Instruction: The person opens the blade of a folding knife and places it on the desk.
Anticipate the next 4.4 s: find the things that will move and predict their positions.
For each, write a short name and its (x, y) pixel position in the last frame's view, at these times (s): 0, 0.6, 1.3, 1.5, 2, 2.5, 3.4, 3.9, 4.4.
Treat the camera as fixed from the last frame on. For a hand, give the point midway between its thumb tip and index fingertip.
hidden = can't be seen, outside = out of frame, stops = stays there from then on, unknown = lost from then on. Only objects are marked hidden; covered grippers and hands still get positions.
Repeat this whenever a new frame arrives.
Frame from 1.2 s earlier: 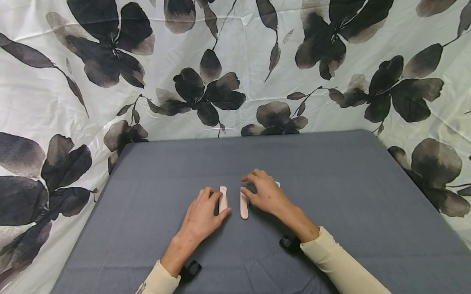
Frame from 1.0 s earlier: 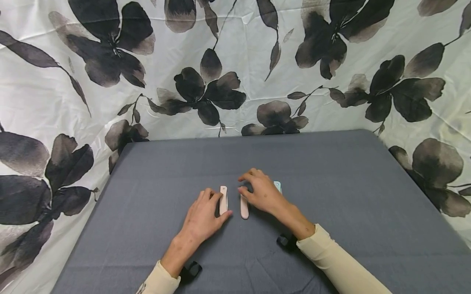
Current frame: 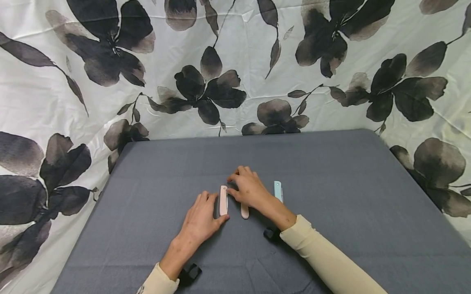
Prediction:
pink folding knife: (224, 200) (226, 195) (225, 192) (225, 190) (223, 185) (223, 183) (219, 187) stops
left hand: (228, 207) (231, 203) (231, 200) (231, 198) (230, 192) (228, 186) (223, 184) stops
right hand: (232, 186) (231, 184) (232, 182) (232, 180) (229, 176) (228, 174) (225, 177) stops

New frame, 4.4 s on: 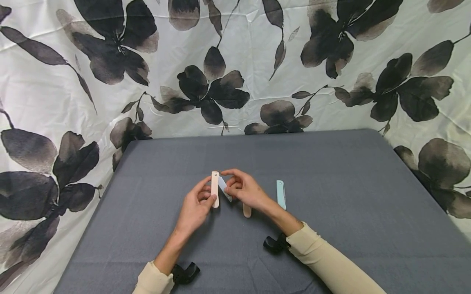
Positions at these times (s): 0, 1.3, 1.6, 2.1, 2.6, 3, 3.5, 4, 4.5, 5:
pink folding knife: (215, 189) (214, 192) (213, 191) (214, 191) (215, 193) (215, 194) (217, 195) (217, 196) stops
left hand: (220, 187) (219, 191) (218, 189) (218, 191) (219, 195) (220, 196) (219, 198) (218, 200) stops
right hand: (228, 182) (233, 186) (232, 184) (234, 184) (235, 186) (236, 187) (237, 189) stops

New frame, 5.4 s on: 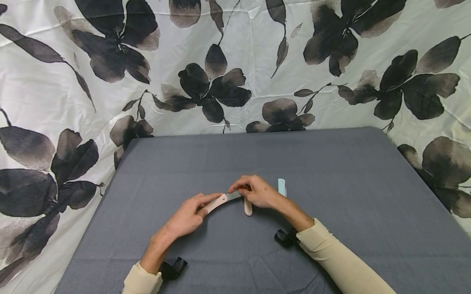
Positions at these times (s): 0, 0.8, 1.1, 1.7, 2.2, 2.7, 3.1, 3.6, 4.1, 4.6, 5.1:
pink folding knife: (220, 200) (218, 207) (215, 201) (215, 200) (217, 204) (218, 207) (213, 208) (211, 205) (211, 206) (218, 201) (218, 201)
left hand: (220, 202) (220, 206) (220, 203) (222, 209) (222, 214) (222, 215) (219, 214) (217, 215) (217, 215) (227, 205) (241, 206)
right hand: (239, 193) (238, 193) (235, 183) (233, 174) (232, 176) (229, 177) (224, 179) (221, 182) (221, 182) (233, 179) (249, 178)

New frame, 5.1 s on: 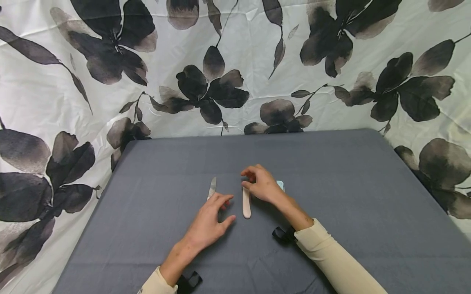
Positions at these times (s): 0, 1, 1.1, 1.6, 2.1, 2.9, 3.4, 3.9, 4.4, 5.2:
pink folding knife: (246, 202) (248, 203) (249, 203) (247, 203) (245, 196) (244, 188) (240, 190) (241, 194) (240, 196) (236, 193)
left hand: (239, 207) (249, 212) (250, 211) (250, 211) (248, 203) (246, 192) (244, 188) (243, 192) (243, 193) (239, 191)
right hand: (247, 179) (253, 192) (253, 192) (253, 193) (251, 185) (248, 180) (245, 181) (245, 184) stops

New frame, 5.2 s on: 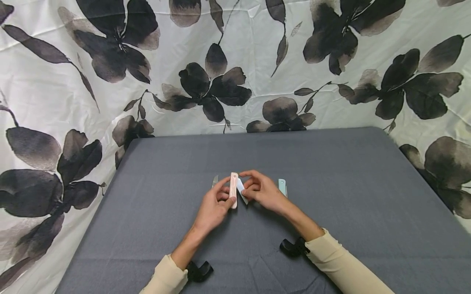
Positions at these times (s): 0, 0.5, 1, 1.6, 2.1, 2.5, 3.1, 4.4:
right hand: (246, 185) (246, 189) (248, 190) (250, 188) (251, 187) (253, 184) (256, 184) (256, 188)

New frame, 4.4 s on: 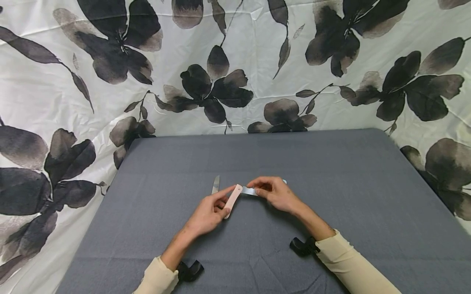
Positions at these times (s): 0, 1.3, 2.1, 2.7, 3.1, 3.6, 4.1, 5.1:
pink folding knife: (235, 195) (236, 198) (238, 201) (239, 203) (240, 204) (241, 205) (242, 209) (241, 204)
left hand: (239, 198) (239, 203) (241, 204) (241, 206) (241, 208) stops
right hand: (257, 189) (258, 192) (258, 192) (259, 193) (260, 195) (260, 196) (260, 199) (259, 184)

